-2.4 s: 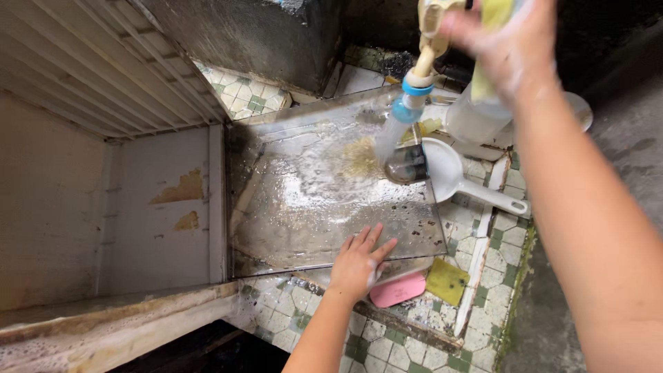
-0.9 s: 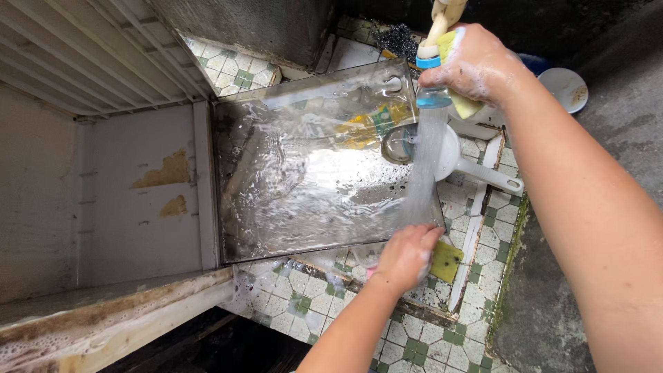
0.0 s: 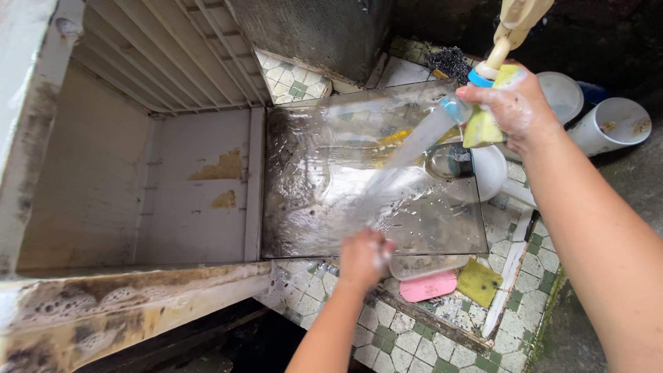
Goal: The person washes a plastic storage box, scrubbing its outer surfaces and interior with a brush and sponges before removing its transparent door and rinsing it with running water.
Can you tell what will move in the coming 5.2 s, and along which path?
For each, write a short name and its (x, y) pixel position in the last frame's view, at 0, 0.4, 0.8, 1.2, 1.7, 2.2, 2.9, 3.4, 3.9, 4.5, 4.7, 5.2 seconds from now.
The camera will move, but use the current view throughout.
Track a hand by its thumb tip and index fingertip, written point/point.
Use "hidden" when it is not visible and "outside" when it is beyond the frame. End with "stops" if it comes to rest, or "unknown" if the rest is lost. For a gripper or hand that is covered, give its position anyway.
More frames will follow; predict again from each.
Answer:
gray plastic storage box: (119, 166) (119, 166) (119, 166) (119, 166) (119, 166) (119, 166) (119, 166) (119, 166) (119, 166) (119, 166) (119, 166) (25, 170)
transparent box door: (371, 174) (380, 166) (373, 172) (378, 173) (384, 167) (378, 171) (363, 176) (370, 174) (368, 170) (367, 180) stops
yellow and teal sponge: (490, 109) (492, 94) (511, 124) (492, 82) (515, 75) (513, 85) (398, 197) (325, 187) (370, 199) (385, 188) (388, 212) (494, 183)
blue and white flexible faucet nozzle: (464, 100) (490, 102) (491, 116) (471, 78) (490, 72) (481, 83) (466, 96) stops
left hand: (391, 243)/(379, 242) (408, 238)/(393, 214) (451, 251)/(443, 225) (437, 254)/(437, 225) (435, 254)/(435, 226) (434, 230)/(427, 213) (327, 237)/(305, 213) (317, 262)/(304, 242) (319, 239)/(279, 229) (318, 249)/(304, 222) (311, 245)/(306, 230) (192, 279)/(117, 302)
right hand: (457, 94)/(470, 80) (481, 106)/(502, 77) (478, 120)/(500, 90) (466, 68)/(487, 50) (490, 49)/(514, 35) (480, 74)/(512, 41) (383, 213)/(381, 189) (335, 195)/(325, 174) (364, 204)/(369, 196) (386, 207)/(373, 189) (387, 225)/(386, 205) (470, 193)/(489, 173)

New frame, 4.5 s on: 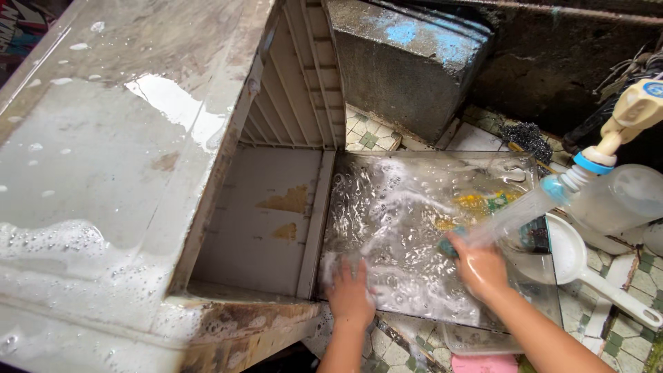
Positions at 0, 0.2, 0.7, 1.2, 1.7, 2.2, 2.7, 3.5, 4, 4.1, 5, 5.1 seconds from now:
gray plastic storage box: (192, 181) (192, 181) (186, 173) (192, 157) (168, 147) (186, 100) (190, 112) (212, 141) (208, 163) (215, 160) (267, 151) (262, 148)
transparent box door: (437, 234) (437, 233) (439, 232) (449, 241) (466, 277) (482, 302) (479, 297) (479, 297) (470, 266) (464, 265) (497, 296) (489, 295)
yellow and teal sponge: (453, 245) (455, 270) (569, 264) (577, 271) (630, 310) outside (591, 290) (505, 213) (574, 203) (576, 209) outside (657, 259)
left hand: (378, 293)/(365, 262) (374, 288)/(369, 271) (316, 309)/(260, 321) (306, 291)/(222, 308) (300, 251)/(174, 241) (262, 149)/(117, 90) (291, 194)/(160, 133) (317, 308)/(216, 317) (298, 332)/(292, 303) (306, 321)/(275, 296) (328, 280)/(264, 261) (328, 282)/(265, 266)
right hand: (451, 264)/(439, 243) (454, 283)/(453, 262) (543, 269)/(564, 253) (558, 281)/(570, 261) (606, 325)/(609, 298) (647, 352)/(651, 321) (576, 315)/(603, 270) (513, 185)/(512, 188) (560, 216)/(587, 198) (570, 224)/(595, 203) (653, 283)/outside (634, 272)/outside

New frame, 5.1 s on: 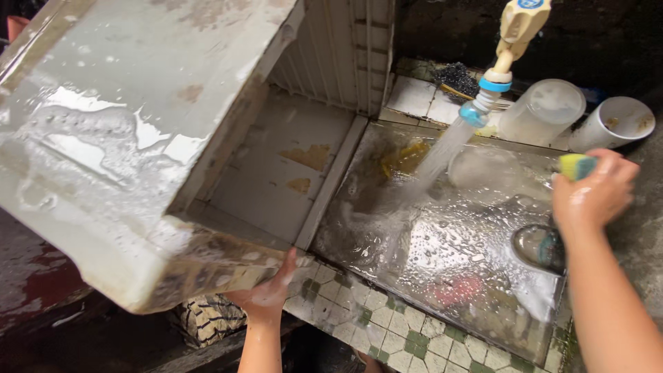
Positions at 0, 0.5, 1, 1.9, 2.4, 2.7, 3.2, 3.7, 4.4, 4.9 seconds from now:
gray plastic storage box: (207, 140) (185, 156) (186, 164) (199, 164) (216, 149) (218, 140) (227, 133) (203, 139) (213, 128) (204, 134)
transparent box door: (451, 233) (456, 223) (456, 214) (456, 204) (448, 204) (445, 205) (451, 201) (458, 214) stops
yellow and teal sponge: (577, 167) (378, 204) (319, 246) (362, 250) (324, 260) (336, 268) (308, 253) (450, 291) (435, 196) (344, 182)
left hand: (295, 250)/(230, 247) (353, 268)/(346, 270) (346, 264)/(344, 272) (376, 278)/(376, 272) (312, 261)/(313, 252) (311, 264)/(309, 257) (317, 256)/(333, 248) (393, 277)/(365, 265) (346, 218)/(328, 191) (344, 224)/(310, 202)
right hand: (561, 183)/(586, 166) (377, 225)/(371, 197) (330, 253)/(314, 237) (373, 268)/(355, 252) (346, 278)/(323, 260) (351, 286)/(337, 274) (317, 252)/(305, 222) (457, 296)/(434, 260) (424, 221)/(417, 191) (365, 197)/(351, 187)

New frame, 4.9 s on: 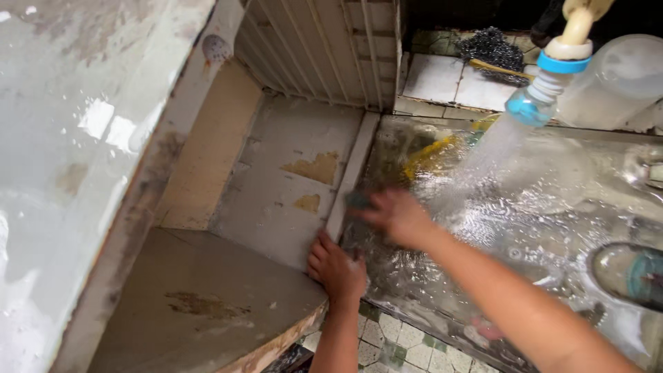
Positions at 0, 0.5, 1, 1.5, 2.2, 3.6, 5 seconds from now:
gray plastic storage box: (181, 171) (180, 185) (204, 166) (204, 166) (203, 173) (200, 180) (184, 200)
transparent box door: (513, 243) (513, 243) (513, 243) (493, 265) (520, 264) (502, 262) (502, 249)
yellow and teal sponge: (359, 201) (344, 203) (497, 209) outside outside outside (270, 253)
left hand: (360, 253)/(319, 229) (372, 252)/(324, 230) (415, 242)/(389, 215) (503, 197)/(494, 183) (362, 252)/(364, 228) outside (350, 296)/(344, 285)
right hand: (385, 219)/(368, 207) (353, 213)/(349, 195) (518, 186)/(503, 185) outside outside outside (285, 265)/(260, 256)

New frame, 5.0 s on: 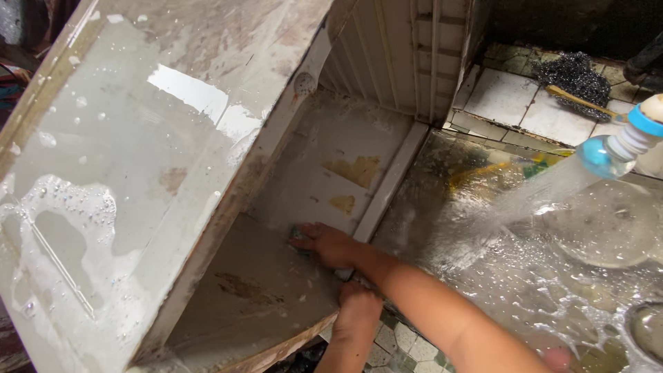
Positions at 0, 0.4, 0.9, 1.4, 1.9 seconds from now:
gray plastic storage box: (228, 176) (216, 180) (225, 167) (241, 166) (241, 166)
yellow and teal sponge: (300, 238) (307, 286) (313, 279) (401, 242) (497, 203)
blue and white flexible faucet nozzle: (612, 150) (612, 150) (612, 150) (612, 150) (588, 90)
left hand: (372, 291)/(367, 279) (355, 301)/(354, 293) (356, 291)/(357, 282) (583, 234)/(534, 171) (627, 107)/(637, 65)
right hand: (313, 253)/(291, 240) (313, 289)/(288, 265) (329, 279)/(312, 258) (523, 209)/(535, 184) (506, 213)/(497, 192)

